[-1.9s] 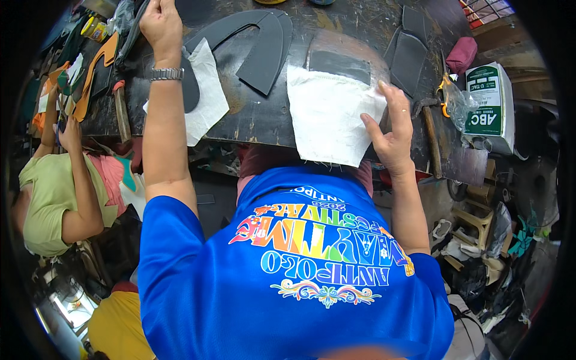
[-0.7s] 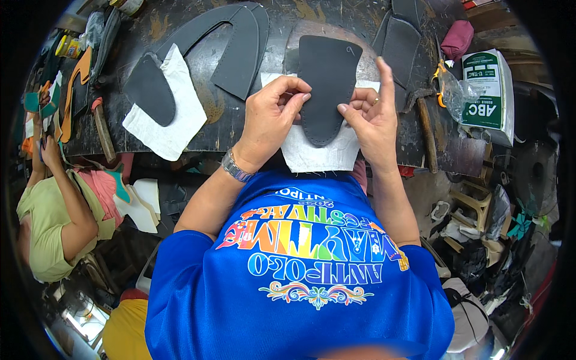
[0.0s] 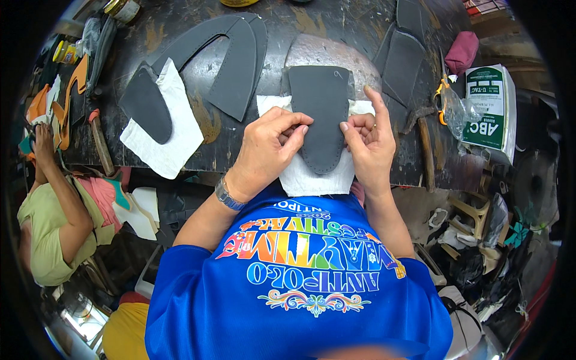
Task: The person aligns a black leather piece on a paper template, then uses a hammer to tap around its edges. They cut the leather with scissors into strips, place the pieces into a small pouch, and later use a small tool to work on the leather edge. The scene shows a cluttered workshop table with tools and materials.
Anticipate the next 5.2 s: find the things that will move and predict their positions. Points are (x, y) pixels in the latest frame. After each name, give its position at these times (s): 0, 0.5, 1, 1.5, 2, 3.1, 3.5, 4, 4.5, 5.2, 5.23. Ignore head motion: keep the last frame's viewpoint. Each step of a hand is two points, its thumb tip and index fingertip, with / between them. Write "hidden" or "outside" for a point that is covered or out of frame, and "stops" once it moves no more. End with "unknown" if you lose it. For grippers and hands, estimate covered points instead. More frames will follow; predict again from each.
left hand: (303, 129)/(308, 119) (303, 129)/(308, 118) (304, 129)/(308, 118) (304, 129)/(309, 118) (303, 124)/(309, 115) (308, 123)/(312, 115) (310, 125)/(313, 115) (308, 121)/(312, 114) (307, 120)/(311, 114) (284, 161)/(292, 145) (286, 160)/(294, 143)
right hand: (345, 126)/(365, 90) (345, 127)/(363, 92) (344, 127)/(367, 91) (344, 127)/(365, 91) (345, 127)/(364, 93) (348, 127)/(366, 89) (331, 137)/(360, 90) (332, 139)/(384, 97) (338, 139)/(371, 95) (376, 136)/(414, 95) (377, 139)/(415, 98)

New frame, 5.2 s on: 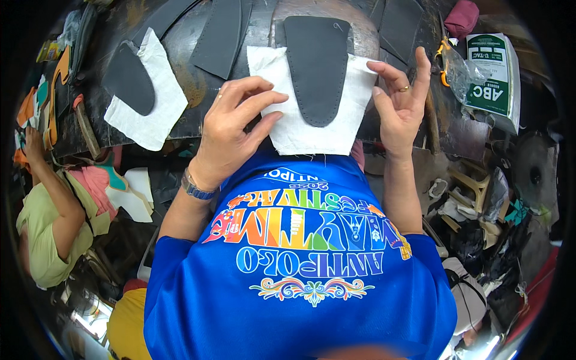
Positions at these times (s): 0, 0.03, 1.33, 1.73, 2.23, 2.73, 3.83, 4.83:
black leather shoe tongue piece: (317, 68) (317, 68) (310, 58) (309, 62) (309, 58) (311, 66) (331, 74) (355, 122)
white lining cloth with black strip: (312, 102) (312, 102) (312, 102) (310, 93) (303, 90) (309, 93) (318, 106) (336, 85)
left hand: (276, 119)/(284, 100) (279, 118)/(286, 98) (305, 122)/(310, 110) (312, 159)/(322, 142) (320, 132)/(320, 123) (322, 72)/(327, 38) (299, 51)/(306, 41) (313, 13)/(314, 20)
right hand: (376, 91)/(415, 49) (378, 94)/(416, 52) (325, 98)/(312, 55) (316, 84)/(295, 49) (344, 76)/(348, 32) (408, 97)/(433, 70) (372, 63)/(422, 32) (399, 138)/(467, 161)

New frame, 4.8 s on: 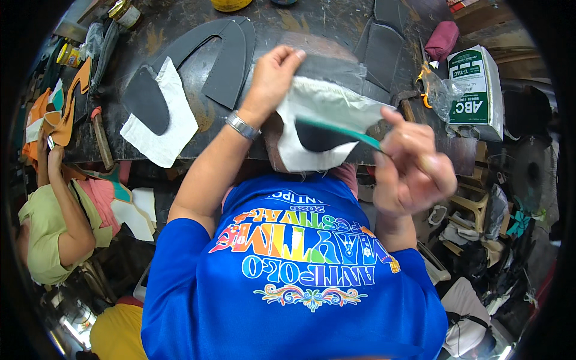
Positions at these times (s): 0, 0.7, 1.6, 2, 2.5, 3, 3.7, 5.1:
black leather shoe tongue piece: (328, 135) (401, 87) (332, 124) (311, 106) (313, 98) (312, 97) stops
white lining cloth with black strip: (324, 115) (317, 129) (308, 121) stops
left hand: (305, 52)/(306, 58) (296, 66)/(301, 58) (277, 50)/(261, 24) (297, 101)/(273, 59) (299, 96)/(299, 79) (300, 91)/(302, 74) (301, 88)/(301, 72) (286, 86)/(291, 64)
right hand: (372, 150)/(426, 154) (415, 41)/(422, 21) (353, 71)/(365, 50) (335, 70)/(361, 45) (331, 87)/(330, 71) (333, 85)/(331, 70) (332, 85)/(332, 69) (328, 107)/(334, 88)

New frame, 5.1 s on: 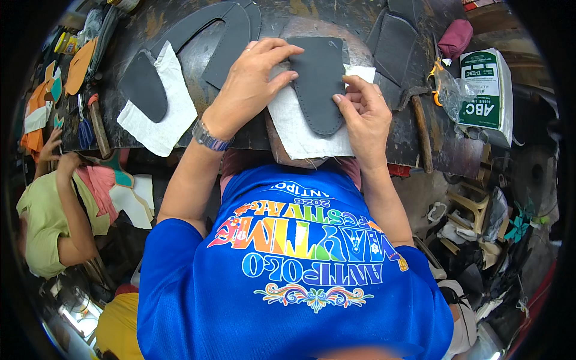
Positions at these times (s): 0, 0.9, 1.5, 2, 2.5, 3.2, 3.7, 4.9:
black leather shoe tongue piece: (319, 83) (318, 83) (336, 72) (369, 54) (322, 90) stops
left hand: (292, 74)/(299, 51) (293, 97)/(284, 85) (294, 107)/(299, 87) (292, 102)/(300, 89) (300, 98)/(304, 77) (302, 101)/(309, 78) (306, 106)/(308, 82) (306, 61)/(322, 50)
right hand: (336, 98)/(343, 79) (337, 90)/(353, 59) (357, 57)/(372, 19) (389, 65)/(412, 30) (344, 94)/(343, 72) (345, 95)/(344, 74) (346, 95)/(345, 74) (342, 86)/(351, 67)

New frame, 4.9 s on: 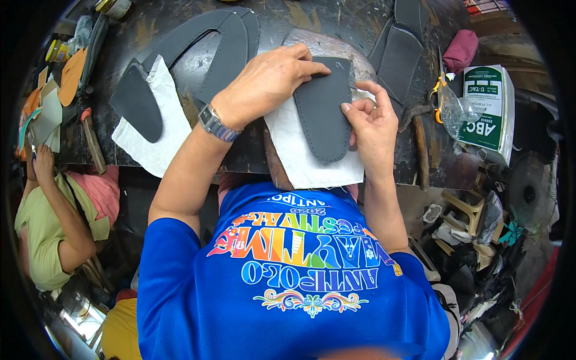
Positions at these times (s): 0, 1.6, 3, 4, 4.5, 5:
white lining cloth with black strip: (317, 137) (320, 141) (324, 145) stops
claw hammer with brown wooden handle: (421, 144) (421, 144) (379, 97) (368, 117) (387, 99) (345, 90)
left hand: (307, 79)/(324, 66) (303, 92)/(301, 58) (323, 170)/(336, 144) (325, 169)/(337, 142) (327, 171)/(335, 142) (326, 174)/(337, 142)
right hand: (344, 106)/(354, 85) (342, 78)/(389, 40) (374, 121)/(382, 96) (363, 136)/(369, 109) (384, 114)/(391, 89) (341, 109)/(344, 84)

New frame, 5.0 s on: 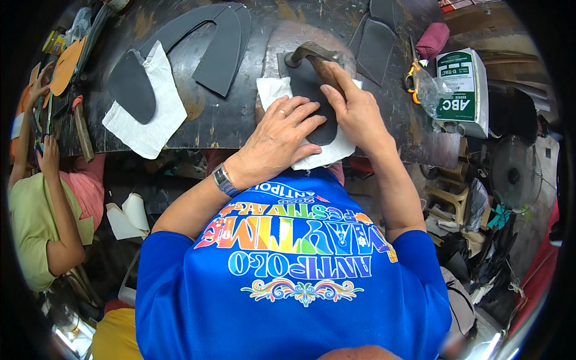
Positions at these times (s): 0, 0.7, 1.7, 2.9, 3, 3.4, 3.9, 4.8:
black leather shoe tongue piece: (312, 94) (315, 91) (300, 86) (131, 81) (133, 81) (327, 124) (319, 78) (287, 157)
white lining cloth with black strip: (311, 121) (312, 121) (296, 120) (145, 97) (149, 101) (311, 167) (310, 101) (294, 198)
black leather tongue glued to white lining: (142, 98) (142, 98) (142, 98) (142, 98) (146, 115) (296, 100) (296, 84) (280, 121)
claw hammer with brown wooden handle: (328, 72) (342, 57) (379, 103) (386, 106) (388, 115) stops
left hand: (314, 151)/(323, 118) (315, 148)/(321, 120) (282, 84)/(258, 36) (119, 84)/(103, 71) (116, 81)/(99, 68) (310, 117)/(318, 49) (319, 50)/(314, 29) (284, 176)/(264, 123)
right hand: (325, 88)/(327, 68) (343, 72)/(348, 50) (373, 120)/(387, 93) (391, 119)/(411, 103) (385, 118)/(406, 98) (324, 135)/(331, 64) (334, 67)/(318, 55) (294, 157)/(293, 106)

